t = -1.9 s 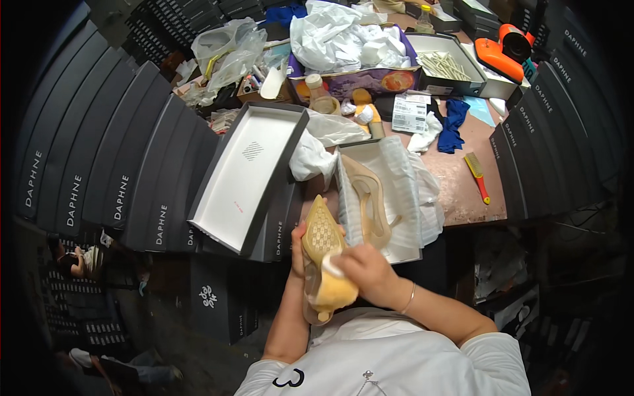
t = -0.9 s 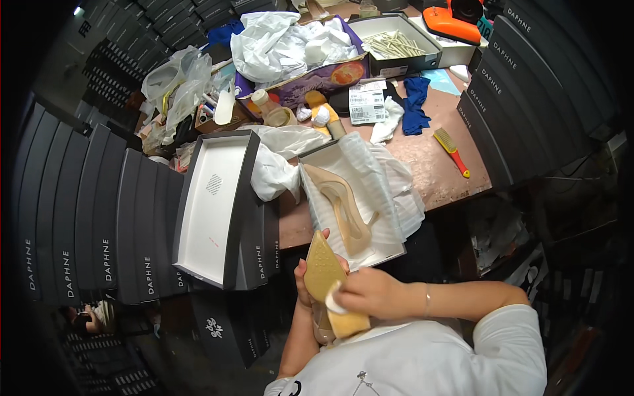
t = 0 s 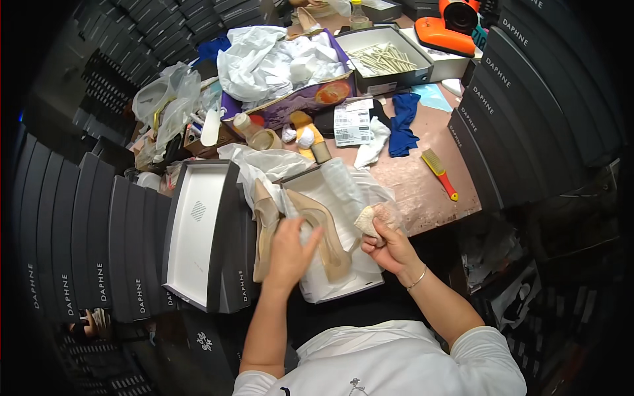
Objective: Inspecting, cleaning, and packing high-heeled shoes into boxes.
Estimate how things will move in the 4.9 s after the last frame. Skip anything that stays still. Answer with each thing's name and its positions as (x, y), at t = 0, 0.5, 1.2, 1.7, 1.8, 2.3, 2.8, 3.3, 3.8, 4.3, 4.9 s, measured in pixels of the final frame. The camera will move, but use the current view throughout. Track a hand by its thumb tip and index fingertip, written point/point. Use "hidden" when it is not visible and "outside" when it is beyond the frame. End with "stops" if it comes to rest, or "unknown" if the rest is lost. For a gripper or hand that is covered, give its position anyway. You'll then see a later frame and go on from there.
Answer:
beige high-heeled shoe: (323, 233) (309, 206) (303, 310) (305, 327) (304, 311) (301, 315) (297, 307) (290, 272) stops
yellow and white cleaning cloth: (371, 221) (384, 203) (324, 236) (315, 298) (309, 318) (315, 313) (332, 236) (275, 95) (251, 134) (270, 123) (258, 127)
left hand: (316, 229)/(297, 217) (327, 231)/(316, 221) (292, 277)/(320, 260) (289, 285)/(320, 274) (285, 285)/(317, 273) (288, 289)/(316, 268) (279, 283)/(315, 268) (282, 243)/(320, 231) (285, 242)/(322, 233) (285, 241)/(321, 230) (281, 240)/(318, 230)
right hand: (377, 219)/(371, 218) (384, 201)/(375, 192) (307, 259)/(303, 252) (321, 299)/(306, 287) (316, 308)/(302, 297) (324, 297)/(314, 288) (333, 234)/(327, 229) (264, 122)/(260, 118) (261, 125)/(242, 113) (276, 106)/(270, 90) (266, 117)/(260, 104)

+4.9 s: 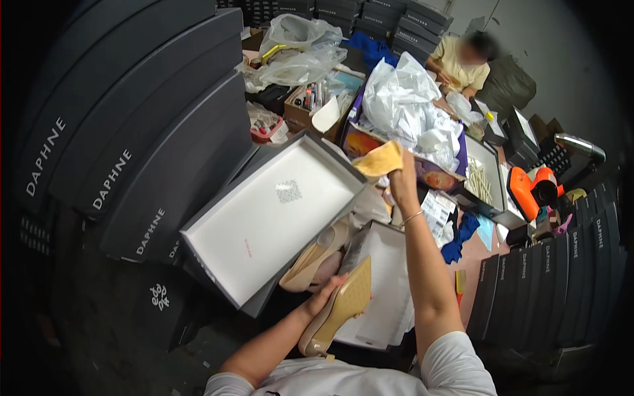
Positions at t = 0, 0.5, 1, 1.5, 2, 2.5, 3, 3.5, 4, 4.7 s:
beige high-heeled shoe: (338, 307) (339, 371) (346, 361) (358, 364) (349, 354) (339, 356) (365, 359) (385, 320) (392, 288) (386, 269)
yellow and white cleaning cloth: (379, 160) (335, 329) (302, 351) (308, 362) (286, 361) (294, 368) (296, 352) (447, 250) (445, 256) (445, 256)
crumpled white tissue paper sheet: hidden hidden hidden hidden hidden hidden hidden hidden (442, 141) (413, 128)
left hand: (340, 274)/(367, 281) (322, 307)/(351, 313) (311, 315)/(335, 317) (302, 309)/(337, 317) (296, 301)/(324, 305) (303, 293)/(334, 303) (310, 313)/(338, 310) (357, 253)/(361, 248) (374, 289)/(358, 257) (380, 306)/(379, 284)
right hand: (394, 161)/(396, 146) (346, 330)/(345, 319) (324, 345)/(323, 335) (334, 354)/(335, 346) (312, 357)/(314, 347) (315, 369)/(304, 364) (340, 343)/(342, 337) (425, 285)/(446, 258) (418, 246)/(420, 227) (413, 138)/(418, 128)

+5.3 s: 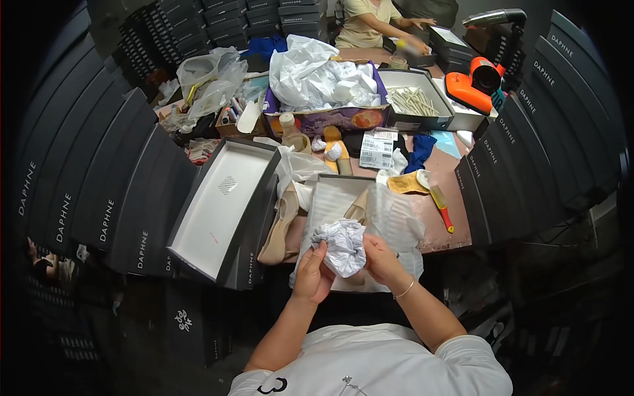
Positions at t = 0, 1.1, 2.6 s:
crumpled white tissue paper sheet: (341, 246) (332, 283) (356, 238)
left hand: (325, 243)/(334, 235) (303, 243)/(310, 237) (276, 239)/(281, 232)
right hand: (359, 237)/(348, 234) (354, 265)/(349, 257) (442, 222)/(437, 230)

